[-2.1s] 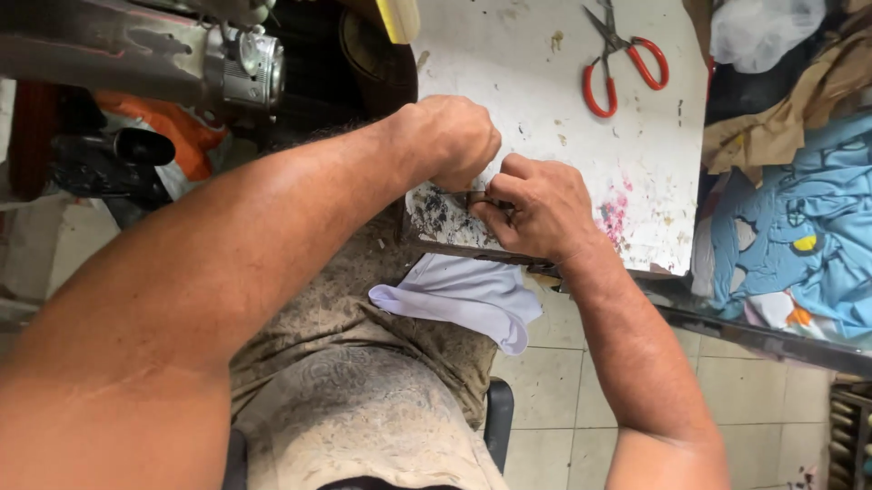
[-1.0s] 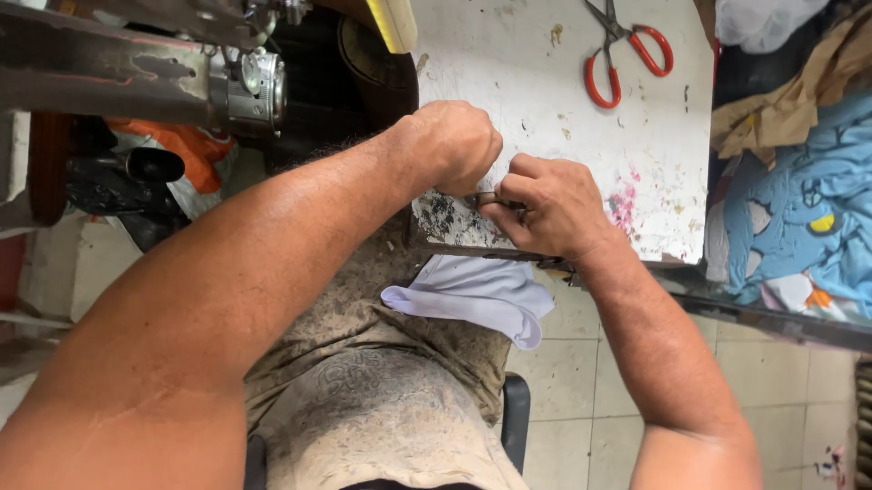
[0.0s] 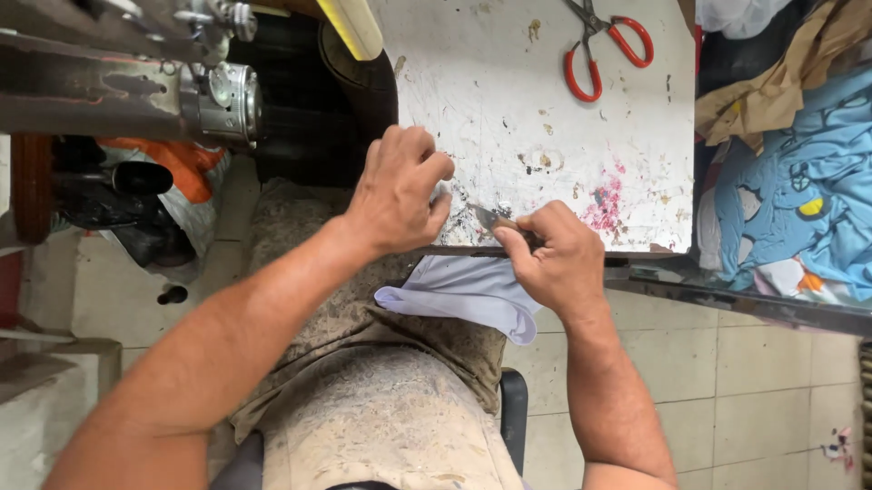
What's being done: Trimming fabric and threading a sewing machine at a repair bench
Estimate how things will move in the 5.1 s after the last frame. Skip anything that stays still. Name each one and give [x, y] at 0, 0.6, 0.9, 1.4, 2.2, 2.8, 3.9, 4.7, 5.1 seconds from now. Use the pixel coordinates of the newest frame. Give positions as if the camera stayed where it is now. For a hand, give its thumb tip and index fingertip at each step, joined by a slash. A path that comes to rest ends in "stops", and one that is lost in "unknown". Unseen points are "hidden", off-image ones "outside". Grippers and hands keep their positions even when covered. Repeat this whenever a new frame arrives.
wooden-handled knife: [507, 226] [487, 220] [483, 217] [481, 222] [478, 219] [476, 218] [474, 253] [517, 225] [492, 226]
left hand: [442, 190]/[440, 178] [464, 190]/[458, 159] [462, 192]/[456, 158] [474, 200]/[471, 148] [473, 200]/[474, 144] [475, 202]/[480, 148] [475, 202]/[472, 149] [460, 216]/[438, 206] [474, 190]/[460, 175]
right hand: [495, 232]/[518, 227] [479, 223]/[503, 226] [474, 219]/[498, 224] [472, 225]/[501, 235] [470, 223]/[500, 235] [468, 222]/[497, 233] [459, 251]/[494, 263] [503, 228]/[530, 225] [480, 229]/[505, 227]

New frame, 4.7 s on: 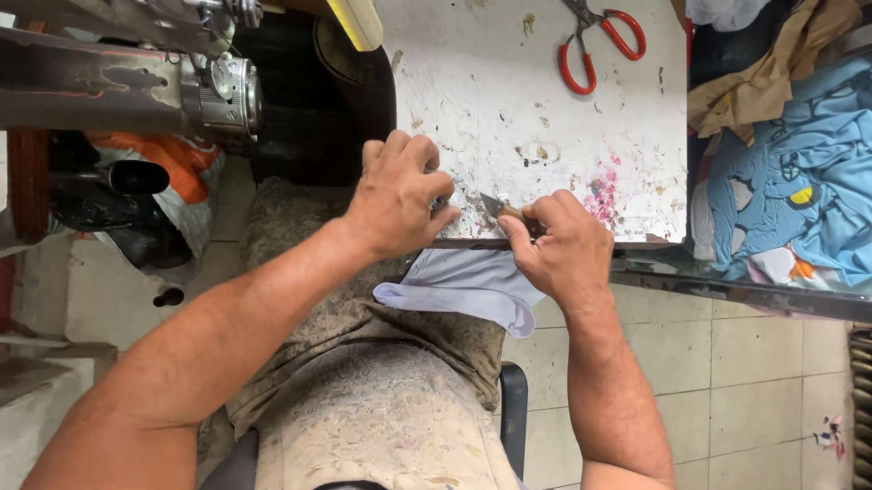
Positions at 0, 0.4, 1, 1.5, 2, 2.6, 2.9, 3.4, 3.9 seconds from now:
wooden-handled knife: [515, 216] [491, 218] [480, 214] [476, 214] [474, 211] [466, 245] [535, 211] [543, 188] [539, 166]
left hand: [459, 209]/[436, 200] [472, 183]/[457, 169] [472, 189]/[456, 158] [475, 187]/[461, 161] [470, 190]/[458, 155] [469, 194]/[456, 162] [467, 183]/[455, 176] [453, 199]/[448, 189] [451, 205]/[451, 198]
right hand: [501, 220]/[527, 216] [479, 221]/[503, 219] [467, 219]/[490, 227] [465, 218]/[491, 234] [464, 216]/[493, 232] [459, 250]/[486, 260] [525, 209]/[546, 215] [529, 191]/[552, 182] [524, 177]/[546, 156]

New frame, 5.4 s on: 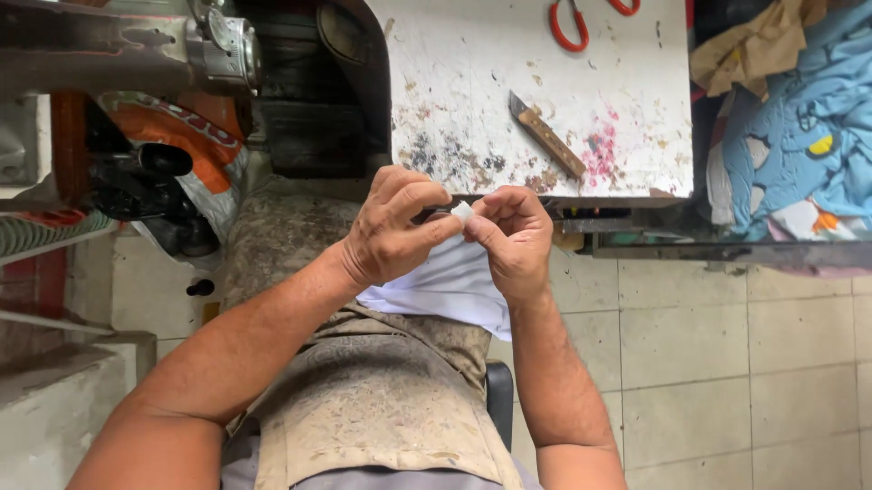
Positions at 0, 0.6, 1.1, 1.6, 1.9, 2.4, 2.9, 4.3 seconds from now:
small white fabric patch: [462, 212] [468, 312] [397, 312] [389, 296] [382, 297] [382, 297] [390, 293] [390, 300]
pale lavender cloth: [447, 286] [443, 269] [446, 270] [447, 264] stops
left hand: [450, 215]/[457, 226] [367, 295]/[371, 276] [370, 292]/[377, 278] [373, 295]/[385, 282] [366, 298]/[383, 281] [378, 299]/[384, 278] [379, 295]/[384, 273] [382, 292]/[371, 306]
right hand: [470, 218]/[489, 200] [475, 314]/[485, 301] [404, 313]/[405, 298] [398, 298]/[403, 283] [391, 297]/[393, 285] [392, 298]/[390, 285] [392, 300]/[392, 292] [395, 299]/[400, 306]

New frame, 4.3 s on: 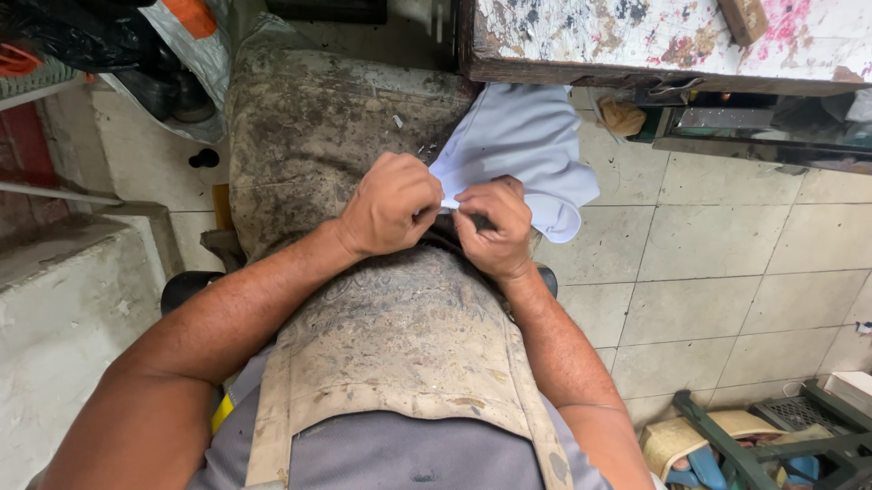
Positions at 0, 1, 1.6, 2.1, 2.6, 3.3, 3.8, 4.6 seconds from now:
left hand: [441, 194]/[426, 211] [426, 198]/[438, 171] [431, 190]/[436, 163] [438, 195]/[439, 167] [440, 191]/[439, 162] [435, 190]/[446, 157] [442, 193]/[444, 194] [452, 197]/[442, 211]
right hand: [455, 203]/[460, 212] [448, 196]/[452, 187] [463, 197]/[468, 193] [456, 193]/[463, 189] [457, 206]/[468, 166] [459, 190]/[470, 168] [462, 198]/[470, 184] [459, 212]/[464, 217]

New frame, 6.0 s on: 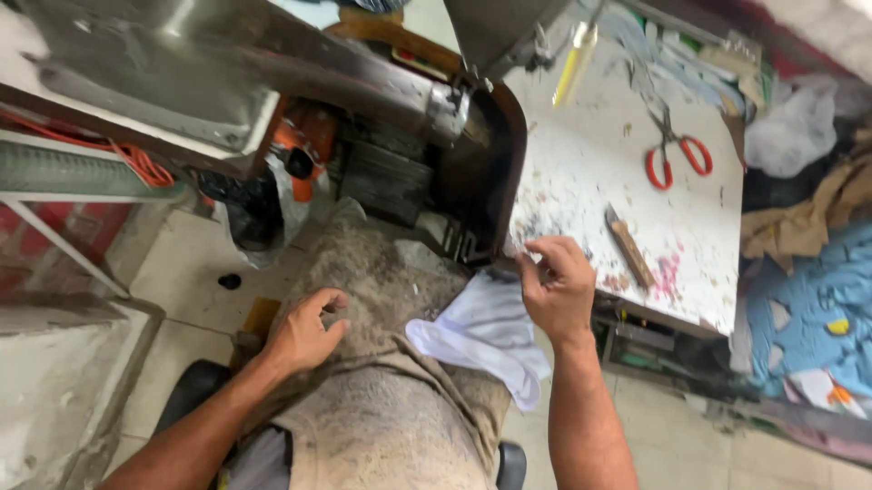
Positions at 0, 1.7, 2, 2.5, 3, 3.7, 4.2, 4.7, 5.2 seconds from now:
left hand: [345, 327]/[344, 305] [241, 256]/[232, 227] outside outside [79, 151]/[30, 37] [136, 275]/[127, 268] [199, 326]/[201, 316] [236, 309]/[235, 288] [222, 295]/[213, 273]
right hand: [522, 253]/[527, 248] [372, 139]/[372, 118] [108, 148]/[97, 131] [352, 98]/[382, 118] [221, 364]/[205, 362] [355, 326]/[362, 307] [218, 230]/[197, 153] [167, 207]/[185, 133] [155, 199]/[174, 126]

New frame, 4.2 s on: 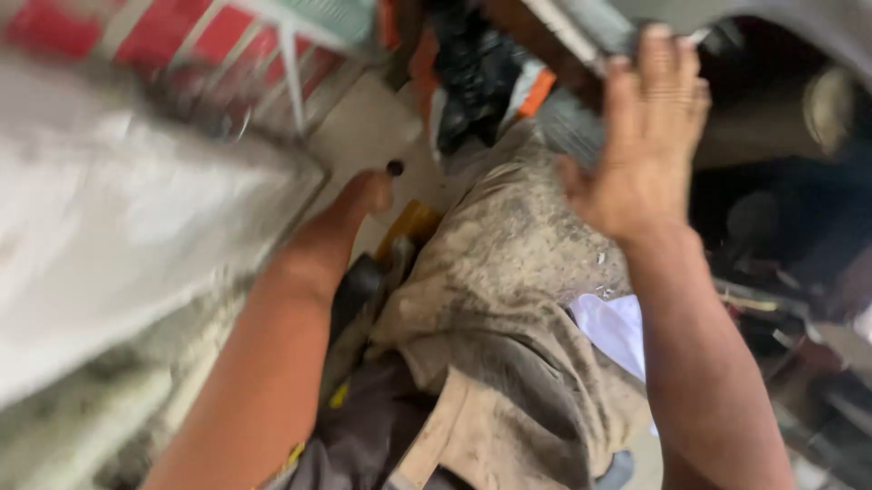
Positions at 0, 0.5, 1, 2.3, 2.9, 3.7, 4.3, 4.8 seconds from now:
black thread spool: [395, 167] [395, 167] [402, 158] [432, 241] [263, 150] [432, 237] [511, 434] [585, 412]
left hand: [381, 209]/[383, 198] [409, 201]/[410, 177] [406, 184]/[402, 156] [456, 255]/[474, 239] [213, 257]/[172, 255] [428, 279]/[433, 267] outside/[631, 431] outside/[584, 463]
right hand: [561, 170]/[614, 66] [535, 125]/[606, 28] [515, 106]/[599, 13] [484, 198]/[527, 95] [638, 472]/[629, 471] outside outside [581, 481]/[612, 466]

